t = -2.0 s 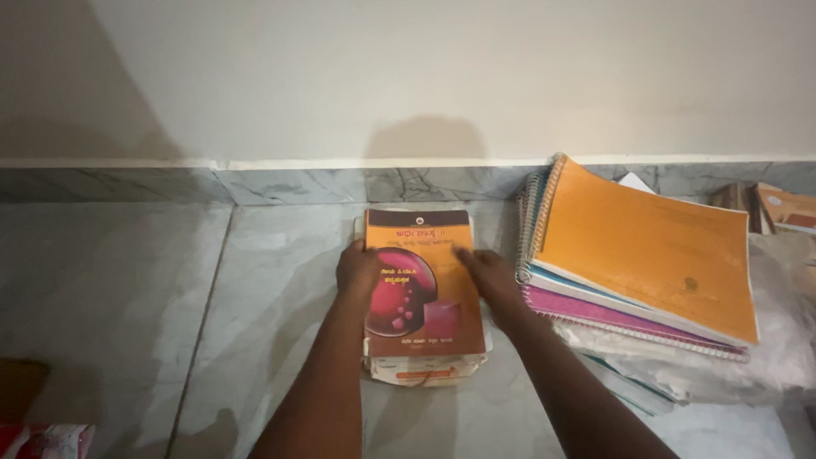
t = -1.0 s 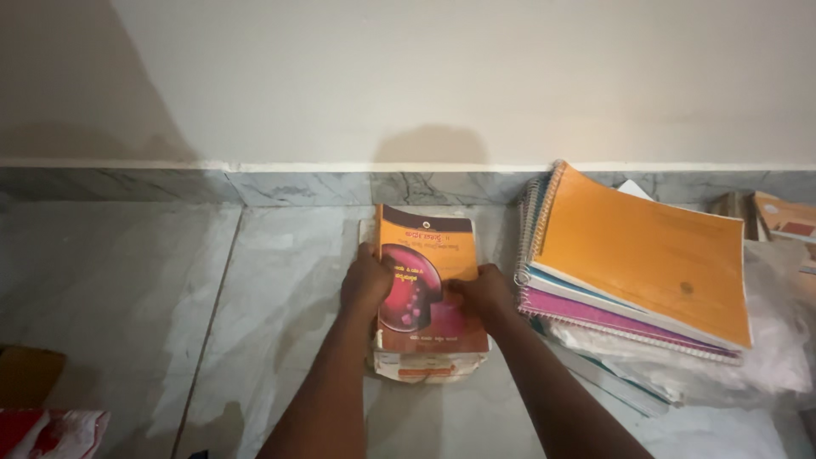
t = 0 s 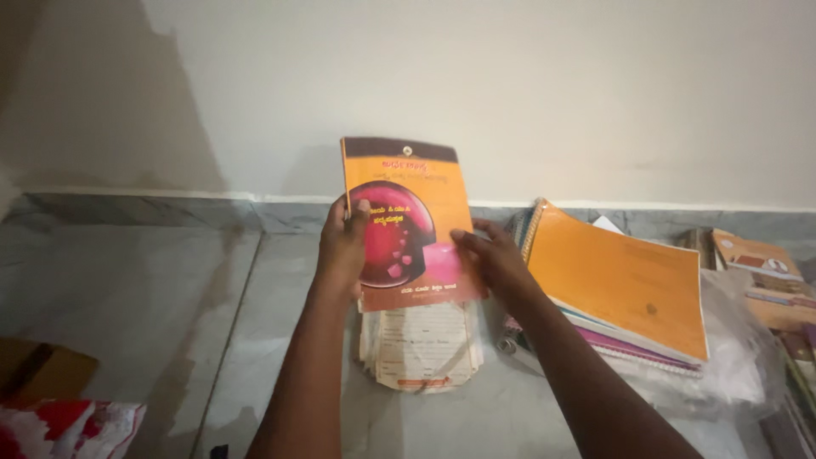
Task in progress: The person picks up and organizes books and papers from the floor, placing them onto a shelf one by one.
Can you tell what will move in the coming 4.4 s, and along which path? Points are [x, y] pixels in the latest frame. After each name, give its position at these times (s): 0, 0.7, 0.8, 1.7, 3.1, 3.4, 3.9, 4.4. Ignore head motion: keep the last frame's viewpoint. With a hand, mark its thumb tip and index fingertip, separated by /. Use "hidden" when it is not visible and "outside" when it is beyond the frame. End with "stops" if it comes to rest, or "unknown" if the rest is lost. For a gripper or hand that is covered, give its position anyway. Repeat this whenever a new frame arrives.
orange and pink textbook: [411, 224] [355, 82] [329, 26] outside outside outside outside outside
left hand: [363, 202]/[360, 193] [289, 68]/[280, 55] [253, 12]/outside outside outside outside outside outside
right hand: [461, 235]/[462, 230] [458, 130]/[432, 119] [455, 101]/[430, 89] outside outside outside outside outside

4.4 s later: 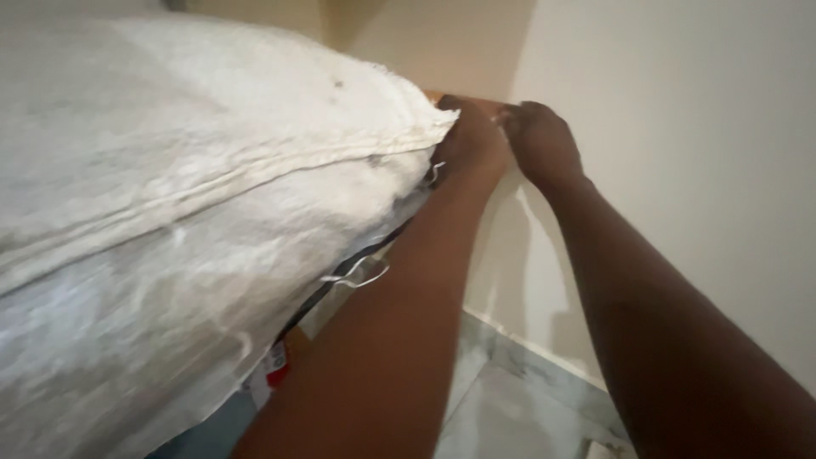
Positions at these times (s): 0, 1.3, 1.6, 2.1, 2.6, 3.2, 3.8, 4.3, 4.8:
orange and pink textbook: [465, 101] [435, 100] [451, 97] [585, 95] stops
coverless yellowed book: outside outside outside outside outside [591, 442] [584, 427] [649, 377] [792, 352]
white printed sheets: hidden hidden hidden hidden hidden hidden outside [653, 455] [653, 455]
left hand: [484, 109]/[470, 117] [474, 130]/[450, 127] [479, 135]/[442, 111] [612, 280]/[610, 253] [551, 429]/[528, 420] [558, 425]/[536, 424] [516, 391]/[510, 395] [530, 338]/[531, 344] [610, 283]/[614, 291]
right hand: [504, 118]/[498, 116] [493, 129]/[472, 114] [516, 137]/[492, 118] [614, 307]/[598, 307] outside/[649, 441] outside outside/[701, 453] [603, 426]/[625, 402] [679, 372]/[623, 367]

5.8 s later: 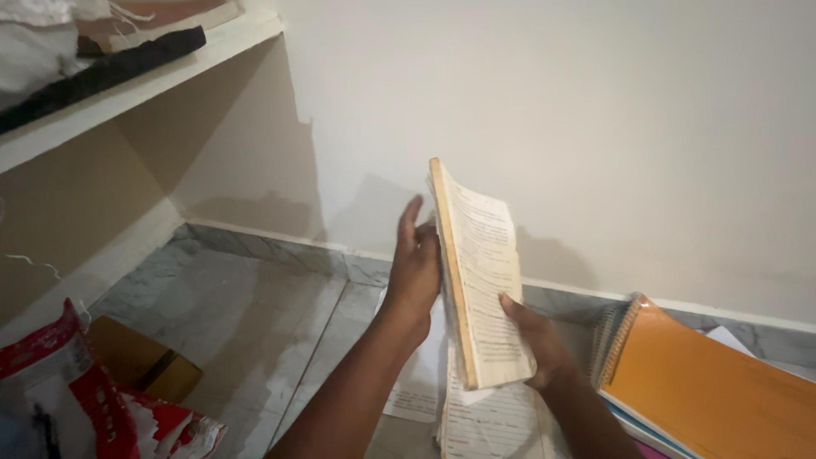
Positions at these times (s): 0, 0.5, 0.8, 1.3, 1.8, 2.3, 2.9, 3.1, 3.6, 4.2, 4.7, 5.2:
coverless yellowed book: [485, 278] [482, 295] [493, 265] [499, 284] [500, 281] [465, 193] [274, 34] [181, 8] [129, 19] [165, 64] [93, 75] [81, 49]
left hand: [430, 216]/[424, 201] [434, 232]/[444, 227] [428, 225]/[427, 225] [437, 219]/[458, 228] [480, 250]/[483, 228] [443, 167]/[447, 147] [284, 47]/[261, 12] [178, 17]/outside [5, 17]/[23, 43] [46, 47]/[60, 80] [214, 116]/[200, 103] [201, 53]/[207, 75]
right hand: [505, 301]/[468, 303] [511, 309]/[483, 313] [532, 278]/[506, 280] [535, 288]/[512, 290] [537, 279]/[519, 276] [514, 203]/[495, 186] [424, 73]/[406, 66] [345, 41]/[373, 12] [213, 7]/[208, 5] [231, 69]/[243, 29] [246, 75]/[248, 42] [230, 66]/[218, 45]

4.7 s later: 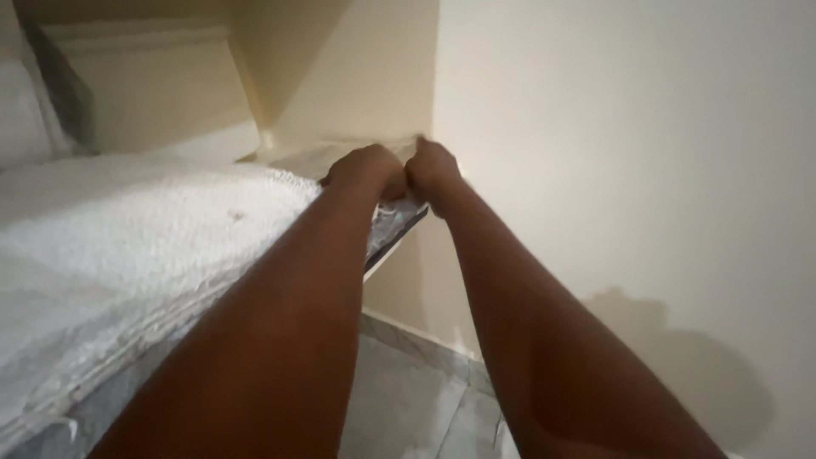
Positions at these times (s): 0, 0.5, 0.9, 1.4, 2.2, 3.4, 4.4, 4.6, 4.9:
coverless yellowed book: [331, 159] [335, 142] [348, 133] [349, 129] [396, 122] stops
worn orange-bordered paper stack: outside outside outside outside outside outside [608, 428] [634, 420] [666, 422]
left hand: [399, 201]/[383, 186] [402, 153]/[396, 167] [394, 146]/[387, 154] [402, 139]/[391, 149] [498, 180]/[500, 163] [471, 439]/[451, 415] [579, 404]/[570, 395] [599, 395]/[588, 379] [624, 393]/[608, 365]
right hand: [417, 169]/[420, 143] [414, 162]/[409, 146] [410, 151]/[406, 139] [410, 151]/[414, 155] [539, 225]/[515, 206] [595, 447]/[654, 439] [638, 399]/[618, 394] [657, 383]/[641, 369] [666, 371]/[660, 355]

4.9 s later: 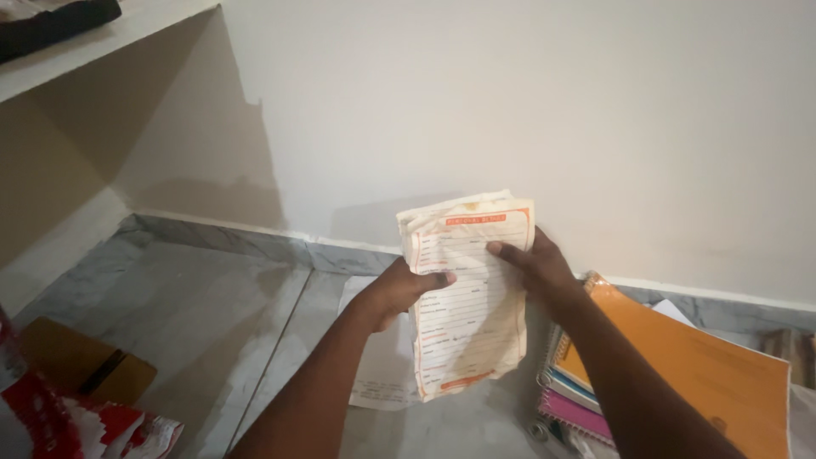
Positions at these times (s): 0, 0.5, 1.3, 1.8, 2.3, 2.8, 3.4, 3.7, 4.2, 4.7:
worn orange-bordered paper stack: [469, 296] [469, 299] [482, 287] [453, 242] [447, 261] [452, 264] [434, 270] [423, 248] [449, 211] [272, 48]
left hand: [456, 278]/[452, 254] [438, 226]/[451, 233] [437, 181]/[445, 192] [384, 177]/[391, 175] [345, 156]/[384, 159] [381, 164]/[407, 161] [339, 168]/[341, 159] [332, 155]/[356, 167] [410, 179]/[416, 182] [285, 70]/[283, 73]
right hand: [492, 246]/[496, 232] [509, 222]/[500, 220] [498, 198]/[502, 185] [483, 244]/[488, 222] [479, 238]/[488, 190] [474, 234]/[457, 187] [465, 226]/[447, 205] [476, 218]/[461, 195] [504, 193]/[493, 168] [427, 169]/[420, 168]

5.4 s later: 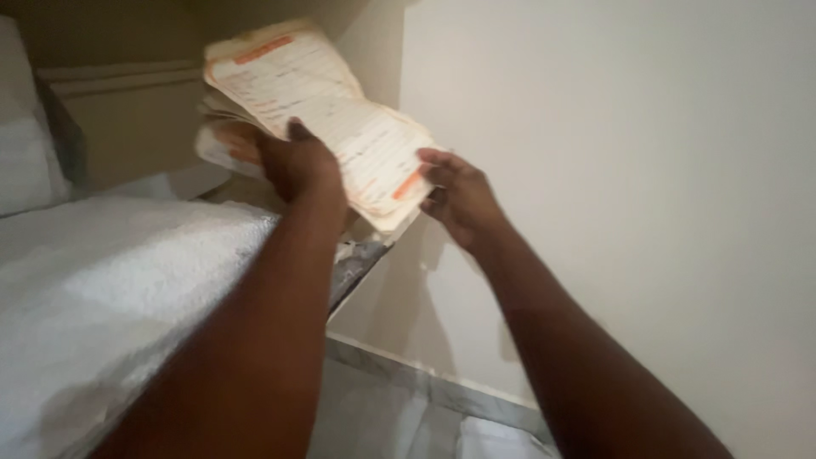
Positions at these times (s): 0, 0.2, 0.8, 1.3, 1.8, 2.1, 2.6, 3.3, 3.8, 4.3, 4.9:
worn orange-bordered paper stack: [325, 125] [306, 130] [310, 164] [302, 151] [302, 151] [301, 152] [298, 154] [307, 136] [307, 136] hidden hidden
left hand: [296, 130]/[269, 129] [262, 124]/[232, 132] [231, 102]/[191, 91] [367, 210]/[333, 194] [349, 209]/[322, 196] [351, 209]/[324, 200] [350, 210]/[325, 200] [475, 174]/[474, 178] [497, 332]/[487, 334] [457, 422]/[445, 424] [454, 456]/[429, 445]
right hand: [426, 167]/[419, 156] [390, 165]/[382, 151] [369, 188]/[361, 170] [382, 174]/[393, 161] [378, 185]/[374, 176] [367, 204]/[374, 180] [365, 208]/[374, 184] [513, 238]/[501, 235] [573, 353]/[567, 355] [570, 448]/[563, 455] outside

